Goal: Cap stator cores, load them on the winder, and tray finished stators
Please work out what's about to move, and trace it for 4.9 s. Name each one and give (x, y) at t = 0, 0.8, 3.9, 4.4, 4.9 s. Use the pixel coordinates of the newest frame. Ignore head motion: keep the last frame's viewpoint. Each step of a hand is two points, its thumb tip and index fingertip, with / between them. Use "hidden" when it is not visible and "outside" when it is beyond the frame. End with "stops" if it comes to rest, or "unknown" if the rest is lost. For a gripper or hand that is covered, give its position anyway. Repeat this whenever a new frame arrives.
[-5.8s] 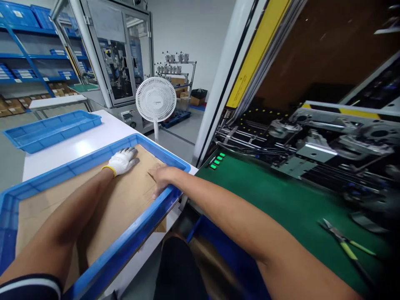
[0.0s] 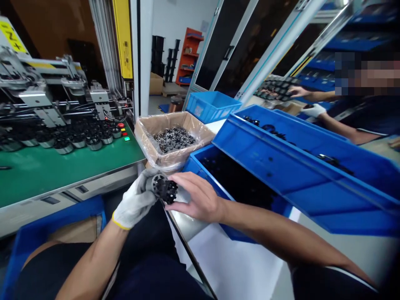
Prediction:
steel stator core: (156, 185) (157, 191) (190, 198) (184, 190) (175, 178)
black plastic end cap: (168, 191) (167, 196) hidden hidden (169, 180)
black plastic end cap with pins: hidden hidden hidden (177, 187) (190, 179)
left hand: (157, 194)/(156, 173) (165, 207)/(159, 171) (197, 206)/(189, 195) unknown
right hand: (165, 207)/(169, 180) (164, 209)/(165, 187) unknown

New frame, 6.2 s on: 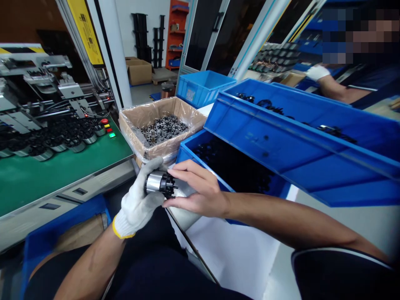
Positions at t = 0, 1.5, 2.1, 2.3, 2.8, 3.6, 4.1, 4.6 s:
steel stator core: (155, 183) (155, 185) (156, 185) (155, 187) (159, 171) (156, 168) (164, 194) (168, 187)
black plastic end cap: (146, 184) hidden hidden hidden (151, 172) (145, 173) (155, 184) (168, 196)
black plastic end cap with pins: (168, 185) (166, 186) (165, 187) (163, 191) (168, 172) (165, 162) (163, 182) (168, 178)
left hand: (161, 193)/(156, 162) (165, 191)/(161, 166) (165, 197)/(160, 169) (165, 195)/(161, 168) (161, 175)/(159, 157) (163, 175)/(148, 159) (180, 207)/(170, 180) (174, 200)/(171, 170)
right hand: (162, 206)/(167, 175) (159, 206)/(165, 179) (168, 186)/(166, 186) (166, 188)/(168, 184) (175, 175)/(174, 168) (174, 183)/(169, 164) (169, 193)/(168, 182) (170, 191)/(167, 174)

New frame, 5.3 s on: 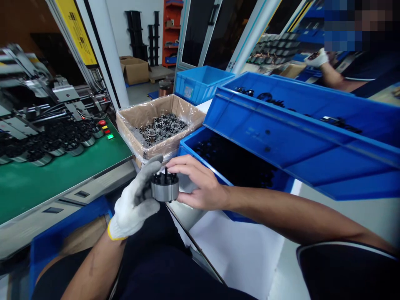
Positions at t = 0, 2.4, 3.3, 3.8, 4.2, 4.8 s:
steel stator core: hidden hidden hidden (130, 167) (137, 196) (135, 195)
black plastic end cap: hidden hidden (204, 155) (206, 141) (141, 200) (147, 199)
left hand: (162, 199)/(157, 163) (153, 125)/(148, 121) unknown
right hand: (171, 189)/(167, 174) (201, 168)/(202, 174) (204, 161)/(195, 154) (194, 146)/(192, 134) (143, 217)/(134, 188) (147, 212)/(142, 187)

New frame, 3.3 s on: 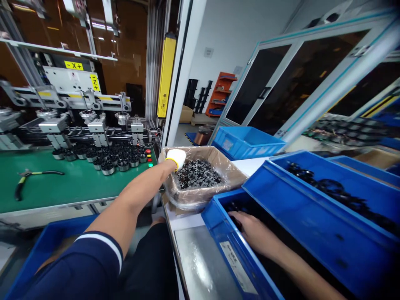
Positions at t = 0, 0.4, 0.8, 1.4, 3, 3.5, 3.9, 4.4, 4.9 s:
steel stator core: hidden (163, 202) (164, 237) (163, 236) (205, 256) (207, 261) (187, 232) (163, 224) (165, 234)
black plastic end cap: (236, 222) (244, 209) (173, 247) (174, 247) hidden hidden (195, 234) hidden hidden
right hand: (235, 229)/(225, 215) (228, 208)/(229, 194) (166, 266)/(174, 232) (169, 261)/(177, 233) unknown

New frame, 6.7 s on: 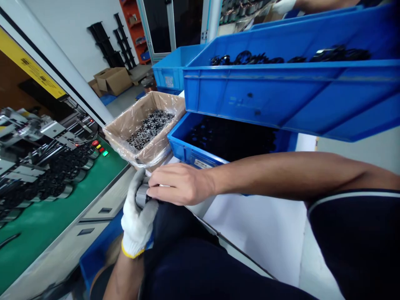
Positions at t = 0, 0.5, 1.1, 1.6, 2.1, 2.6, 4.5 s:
steel stator core: (143, 196) (144, 185) (145, 172) (144, 208) (146, 199) (145, 199) hidden
black plastic end cap: hidden hidden (138, 180) (147, 220) hidden hidden hidden
black plastic end cap with pins: (151, 197) (152, 188) (147, 165) (140, 196) (142, 189) (142, 188) hidden
right hand: (151, 191)/(152, 193) (151, 178)/(153, 179) (161, 180)/(136, 167) (154, 206)/(140, 193) (155, 196)/(139, 186) (154, 196)/(139, 188) unknown

